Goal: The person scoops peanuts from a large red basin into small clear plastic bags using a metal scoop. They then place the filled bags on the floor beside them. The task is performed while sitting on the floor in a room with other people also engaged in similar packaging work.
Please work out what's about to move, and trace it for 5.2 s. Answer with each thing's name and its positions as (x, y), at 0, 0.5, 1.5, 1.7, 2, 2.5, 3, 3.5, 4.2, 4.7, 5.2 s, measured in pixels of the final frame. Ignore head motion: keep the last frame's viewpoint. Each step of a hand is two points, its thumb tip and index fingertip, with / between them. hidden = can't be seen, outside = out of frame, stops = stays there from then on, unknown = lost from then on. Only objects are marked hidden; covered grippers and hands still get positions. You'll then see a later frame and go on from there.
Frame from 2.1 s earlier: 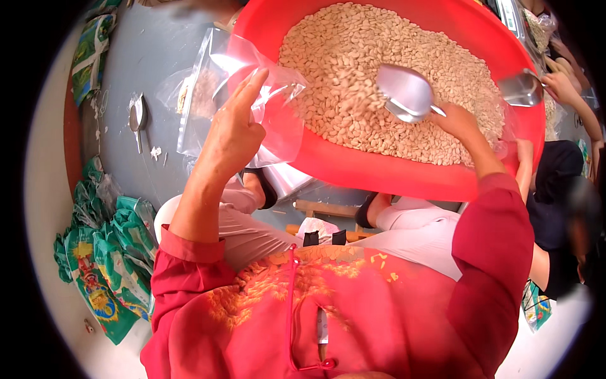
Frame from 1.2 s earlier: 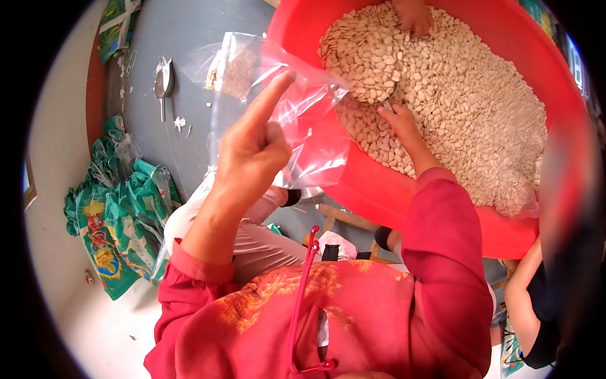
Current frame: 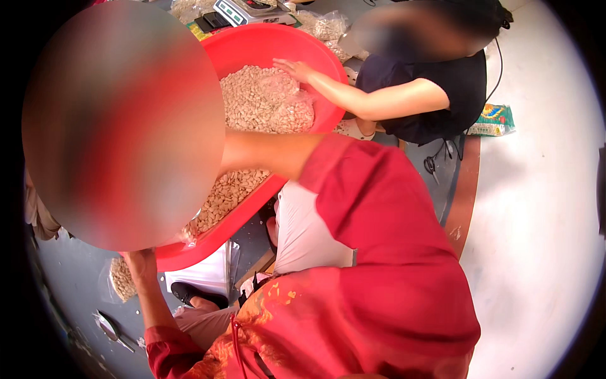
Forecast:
metal scoop: (197, 187) (213, 173) (142, 167) (150, 197) (138, 233) (236, 246) (212, 191) (191, 219) (200, 208) (205, 178) (210, 195)
clear plastic bag: (189, 230) (143, 238) (158, 225) (165, 227) (178, 229) (149, 229) (143, 236) (105, 300) (148, 295) (141, 300) (141, 300)
left hand: (140, 243)/(128, 216) (131, 269)/(112, 239) (145, 249)/(130, 227) (154, 239)/(138, 218) (154, 233)/(141, 208) (140, 237)/(132, 218) (104, 262)/(91, 242) (83, 323)/(64, 303) (155, 324)/(150, 325) (153, 306)/(155, 308) (210, 268)/(206, 268)
right hand: (194, 188)/(198, 175) (244, 167)/(253, 165) (185, 159)/(198, 158) (194, 174)/(206, 169) (174, 227)/(174, 217) (185, 242)/(191, 236) (203, 203)/(206, 201) (227, 206)/(231, 196) (230, 206)/(234, 195) (238, 174)/(242, 165) (245, 191)/(249, 181)

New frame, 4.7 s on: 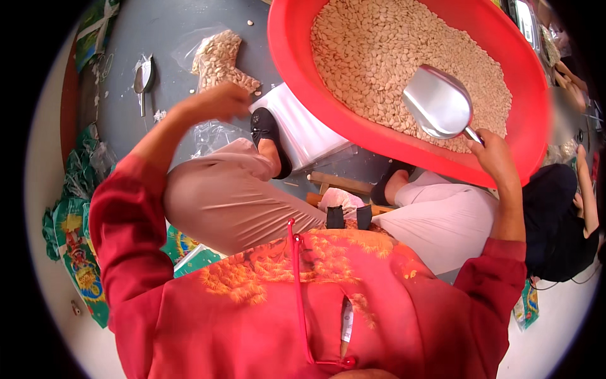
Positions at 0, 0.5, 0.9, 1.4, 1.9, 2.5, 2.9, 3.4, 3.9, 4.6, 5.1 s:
metal scoop: (438, 102) (435, 121) (431, 111) (444, 115) (419, 118) (446, 141) (477, 172) (477, 172) (477, 172) (420, 127) (491, 128)
clear plastic bag: hidden hidden hidden (258, 73) (298, 52) (338, 75) (365, 70) (359, 76) (378, 76) (306, 46) (293, 51)
left hand: (240, 113)/(238, 115) (308, 135)/(303, 131) (310, 132)/(304, 128) (258, 88)/(258, 92) (306, 62)/(302, 69) (347, 117)/(344, 115) (385, 122)/(383, 77) (352, 104)/(371, 79) (321, 84)/(339, 78) (273, 51)/(300, 28) (270, 75)/(296, 52)
right hand: (467, 143)/(473, 140) (461, 161)/(469, 159) (456, 156)/(462, 151) (461, 140)/(465, 131) (426, 128)/(427, 127) (370, 93)/(366, 79) (378, 93)/(376, 92) (380, 79)/(374, 75) (419, 67)/(415, 67) (425, 138)/(426, 134) (485, 145)/(488, 145)

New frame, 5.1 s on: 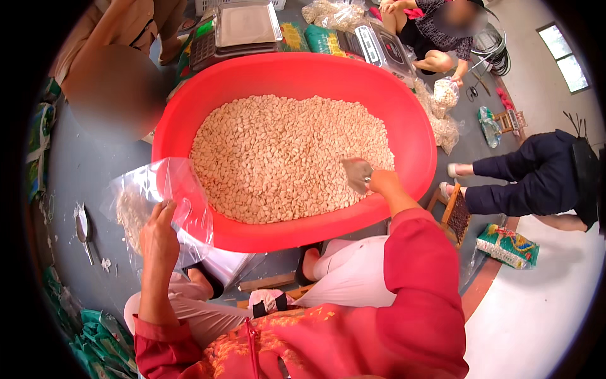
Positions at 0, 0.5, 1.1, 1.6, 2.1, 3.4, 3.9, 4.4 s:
metal scoop: (358, 174) (366, 177) (282, 193) (307, 178) (293, 155) (383, 214) (349, 195) (342, 152)
clear plastic bag: (170, 204) (183, 208) (194, 215) (189, 219) (190, 213) (166, 202) (175, 213) (187, 228)
left hand: (163, 226)/(172, 204) (159, 230)/(168, 208) (168, 224)/(178, 203) (166, 233)/(177, 211) (168, 236)/(177, 215) (166, 200)/(166, 208) (177, 207)/(180, 210) (183, 213)/(185, 220)
right hand: (370, 187)/(375, 184) (378, 183)/(381, 180) (308, 195)/(315, 192) (329, 177)/(335, 171) (312, 160)/(319, 155) (352, 214)/(353, 215) (351, 215)/(353, 215) (349, 158)/(356, 154)

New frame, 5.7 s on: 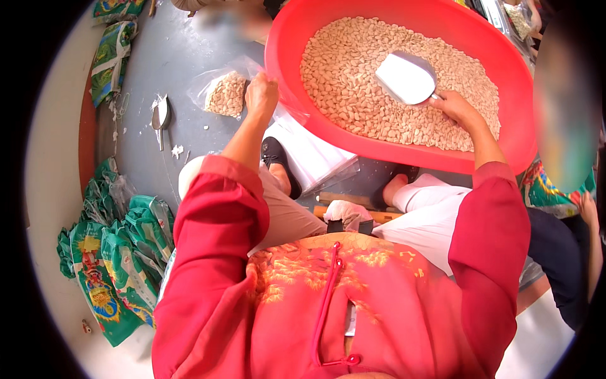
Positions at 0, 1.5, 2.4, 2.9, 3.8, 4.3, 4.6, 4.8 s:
metal scoop: (407, 78) (340, 61) (355, 86) (357, 80) (340, 59) (372, 39) (387, 73) (366, 85)
clear plastic bag: (270, 93) (255, 93) (283, 65) (344, 92) (313, 79) (321, 82) (334, 96) (348, 107)
left hand: (274, 85)/(265, 91) (281, 96)/(269, 99) (318, 61)/(332, 41) (321, 68)/(320, 41) (277, 87)/(277, 59) (305, 74)/(302, 50) (329, 76)/(327, 51) (340, 83)/(345, 54)
right hand: (425, 100)/(430, 103) (360, 89)/(362, 98) (383, 121)/(389, 130) (398, 95)/(400, 88) (345, 75)/(348, 82) (401, 71)/(407, 81) (435, 93)/(448, 106) (404, 91)/(421, 97)

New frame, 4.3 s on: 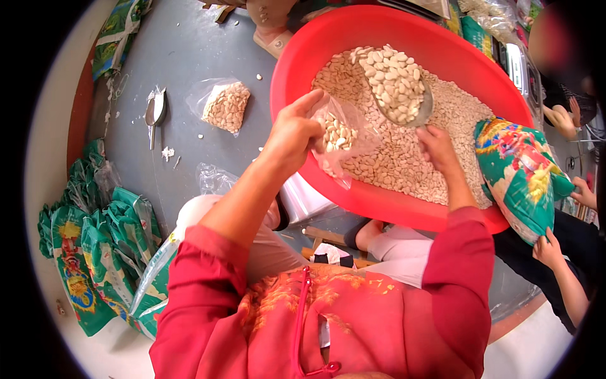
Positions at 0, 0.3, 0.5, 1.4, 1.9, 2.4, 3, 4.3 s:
metal scoop: (398, 88) (408, 141) (384, 151) (397, 146) (391, 152) (387, 138) (508, 180) (515, 182)
clear plastic bag: (336, 135) (344, 149) (356, 163) (249, 83) (248, 109) (252, 113) stops
left hand: (324, 131)/(324, 95) (347, 132)/(350, 98) (357, 142)/(369, 106) (202, 53)/(202, 18) (209, 115)/(213, 119) (275, 126)/(273, 102) (281, 105)/(271, 103) (278, 109)/(261, 109)
right hand: (417, 130)/(421, 141) (449, 177)/(456, 190) (420, 172)/(435, 179) (403, 182)/(401, 192) (399, 187)/(399, 197) (396, 180)/(394, 185) (500, 202)/(504, 202) (506, 185)/(510, 181)

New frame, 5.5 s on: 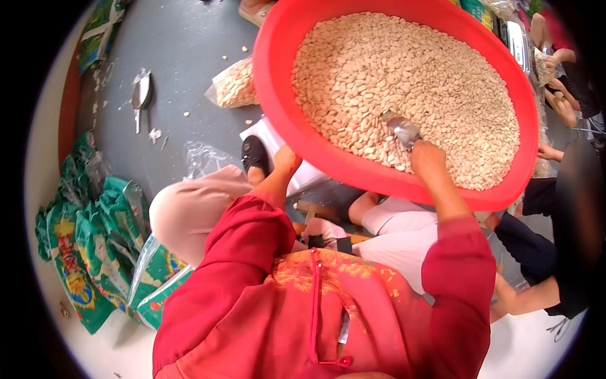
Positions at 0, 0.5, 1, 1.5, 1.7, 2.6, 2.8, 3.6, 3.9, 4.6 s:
clear plastic bag: hidden hidden (240, 116) (296, 100) (302, 85) (311, 101) (321, 126) (303, 106) (314, 104) (298, 105)
left hand: (298, 147)/(294, 146) (301, 153)/(300, 153) (242, 133)/(244, 138) (279, 128)/(276, 136) (304, 126)/(301, 129) (353, 121)/(347, 123) (350, 127)/(351, 131) (316, 129)/(317, 126) (297, 90)/(297, 91) (266, 95)/(286, 72)
right hand: (415, 154)/(417, 150) (389, 166)/(391, 149) (394, 172)/(400, 166) (376, 134)/(370, 116) (369, 116)/(349, 116) (350, 118)/(356, 128) (343, 120)/(338, 136) (347, 119)/(351, 127) (358, 119)/(357, 131) (424, 132)/(430, 131)

